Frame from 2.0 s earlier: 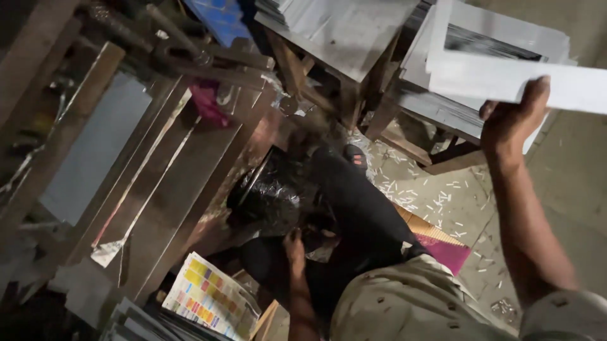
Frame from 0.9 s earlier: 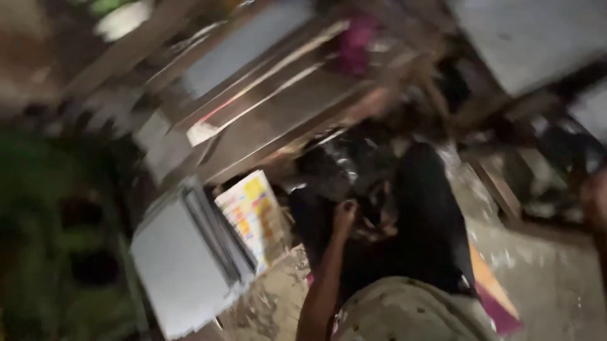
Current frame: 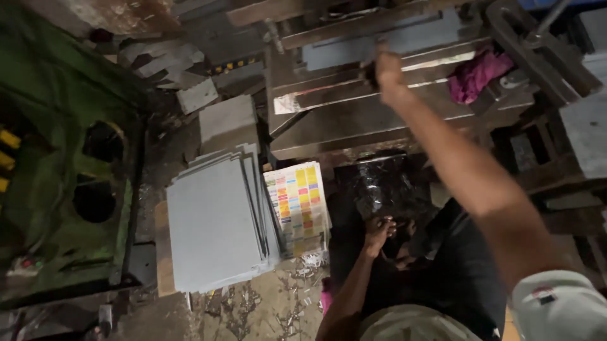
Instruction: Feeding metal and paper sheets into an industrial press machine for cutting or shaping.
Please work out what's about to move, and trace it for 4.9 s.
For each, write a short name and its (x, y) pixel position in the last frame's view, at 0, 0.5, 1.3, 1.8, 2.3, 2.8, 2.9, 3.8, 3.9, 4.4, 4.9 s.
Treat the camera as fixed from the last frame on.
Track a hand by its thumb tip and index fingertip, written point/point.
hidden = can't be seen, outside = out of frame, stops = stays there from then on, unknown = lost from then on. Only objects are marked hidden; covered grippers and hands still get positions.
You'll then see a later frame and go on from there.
grey metal sheet: (377, 30) (460, 205) outside hidden hidden hidden hidden hidden hidden hidden hidden
grey metal sheet: (214, 225) (214, 225) (214, 225) (214, 225) (214, 225) (193, 212) (199, 211) (157, 185) (176, 171) (363, 82) (365, 20)
left hand: (393, 221)/(392, 217) (397, 232)/(396, 237) (389, 226)/(390, 225) (295, 177)/(284, 164) (237, 221)/(210, 214) (197, 190)/(165, 196) (204, 196)/(172, 203) (138, 211)/(147, 229) (152, 213)/(164, 213) (342, 124)/(338, 135) (353, 39)/(358, 49)
right hand: (384, 43)/(370, 67) (505, 248)/(498, 239) outside/(587, 274) (418, 227)/(415, 223) (396, 227)/(393, 225) (404, 233)/(401, 224) (403, 231)/(400, 224) (396, 218)/(397, 209) (398, 216)/(399, 210) (404, 209)/(404, 207) (403, 205)/(402, 202)

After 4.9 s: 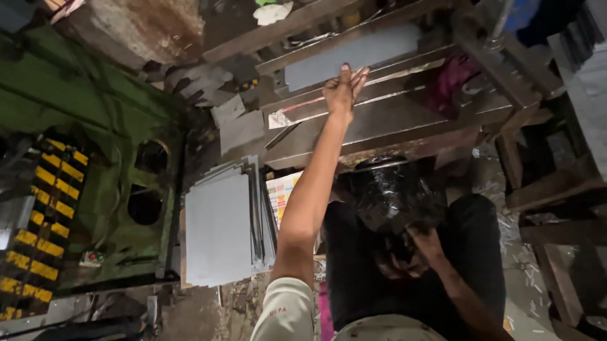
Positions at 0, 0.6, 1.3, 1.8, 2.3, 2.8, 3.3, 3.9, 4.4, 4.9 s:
grey metal sheet: (351, 52) hidden hidden hidden (376, 49) (421, 141) (484, 214) (489, 230) outside outside
grey metal sheet: (218, 230) (218, 230) (189, 226) (201, 204) (284, 223) (311, 187) (348, 73) (373, 48) stops
left hand: (345, 67)/(351, 76) (393, 200)/(396, 193) (255, 211)/(207, 212) (190, 215)/(189, 219) (263, 249)/(263, 244) (300, 211)/(306, 207) (334, 104)/(331, 98) (372, 99)/(379, 97) (388, 232)/(387, 233) (383, 229)/(385, 227)
right hand: (407, 225)/(406, 222) (423, 240)/(421, 239) (393, 243)/(387, 240) (392, 201)/(385, 198) (381, 50)/(361, 76) (450, 186)/(443, 175) (503, 286)/(507, 280) (481, 292)/(499, 279) outside outside

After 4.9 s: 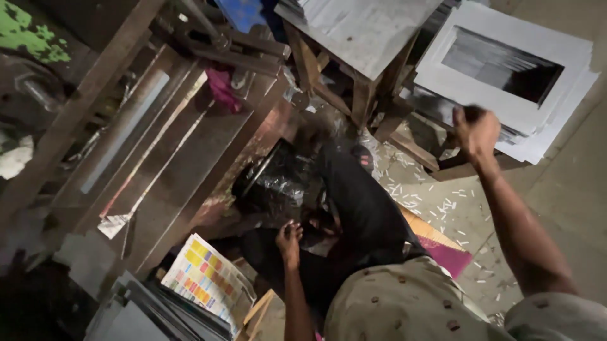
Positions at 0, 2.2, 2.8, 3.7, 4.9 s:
grey metal sheet: (123, 131) (123, 131) (128, 109) (332, 148) (529, 17)
grey metal sheet: (128, 327) outside (233, 256) (128, 108) (115, 118)
left hand: (293, 223)/(294, 219) outside (238, 317)/(230, 310) (119, 136)/(134, 135) (289, 215)/(287, 212)
right hand: (457, 105)/(464, 109) (192, 135)/(194, 140) (178, 125)/(181, 137) (364, 191)/(364, 181) (526, 66)/(503, 78)

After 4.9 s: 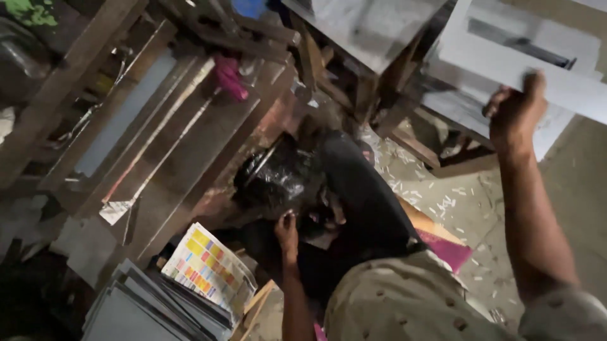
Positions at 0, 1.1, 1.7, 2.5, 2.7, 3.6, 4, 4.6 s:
grey metal sheet: (121, 114) hidden hidden (139, 93) (126, 97) (126, 114) (273, 151) (342, 152)
grey metal sheet: (128, 322) (128, 322) outside (217, 292) (202, 286) (225, 284) (197, 255) (108, 105)
left hand: (292, 214)/(290, 211) (227, 264)/(217, 257) outside outside/(211, 338) (198, 337)/(201, 324) (230, 327)/(226, 316) (210, 288)/(211, 280) (128, 133)/(130, 139)
right hand: (538, 80)/(514, 89) (346, 151)/(342, 155) (290, 215)/(283, 211) (143, 93)/(149, 123) (150, 112)/(154, 125) (167, 139)/(170, 151) (318, 199)/(312, 182) (398, 227)/(395, 213)

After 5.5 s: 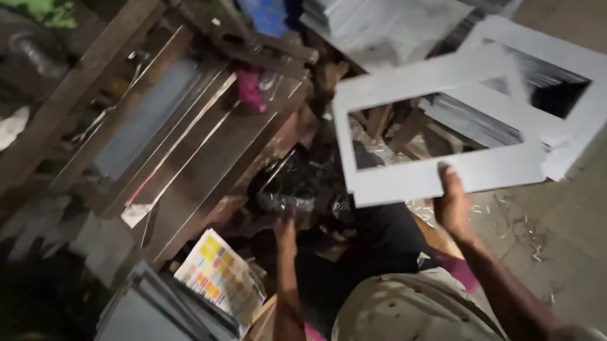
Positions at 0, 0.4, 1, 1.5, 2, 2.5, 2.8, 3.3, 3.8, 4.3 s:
grey metal sheet: (436, 128) (556, 66) (522, 82) stops
grey metal sheet: (144, 118) (144, 118) (144, 118) (144, 118) (144, 118) (144, 118) (144, 118) (161, 92) (323, 151) (355, 156)
grey metal sheet: (138, 320) (138, 320) (138, 320) (138, 320) outside outside outside (198, 316) (172, 212) (127, 115)
left hand: (292, 209)/(296, 209) (305, 225)/(305, 222) (301, 230)/(302, 225) (314, 227)/(312, 221) (137, 326)/outside outside outside (235, 328)/(231, 318) (199, 240)/(207, 229) (152, 130)/(159, 140)
right hand: (454, 170)/(436, 171) (527, 106)/(489, 122) (465, 115)/(499, 93) (385, 155)/(393, 136) (324, 236)/(323, 231) (307, 213)/(310, 214) (195, 135)/(199, 152) (186, 117)/(196, 120) (350, 211)/(355, 195) (385, 198)/(385, 192)

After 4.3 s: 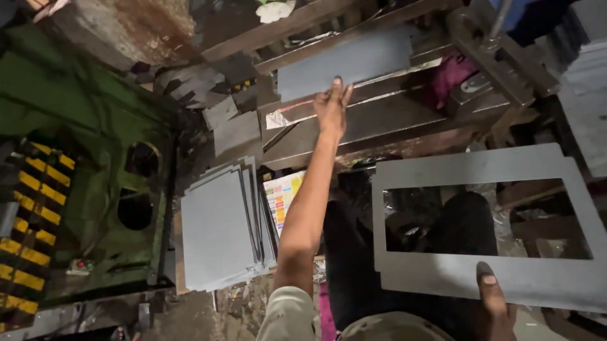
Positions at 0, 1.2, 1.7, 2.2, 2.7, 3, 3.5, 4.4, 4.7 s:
grey metal sheet: (486, 220) outside outside outside hidden hidden hidden hidden hidden
grey metal sheet: (343, 62) (357, 66) (357, 66) (357, 66) hidden hidden hidden (345, 49) (416, 141)
grey metal sheet: (217, 230) (217, 230) (217, 230) (217, 230) (217, 230) (217, 230) (179, 221) (304, 220) (306, 186)
left hand: (336, 81)/(334, 91) (370, 230)/(369, 227) (367, 236)/(369, 232) (372, 238)/(373, 235) (274, 215)/(272, 205) (216, 214)/(178, 218) (193, 232)/(190, 220) (287, 253)/(284, 245) (306, 231)/(307, 218)
right hand: (486, 277)/(488, 272) outside outside outside (407, 247)/(409, 247) (372, 240)/(372, 235) (373, 215)/(371, 206) (345, 80)/(334, 91) (426, 206)/(430, 185)

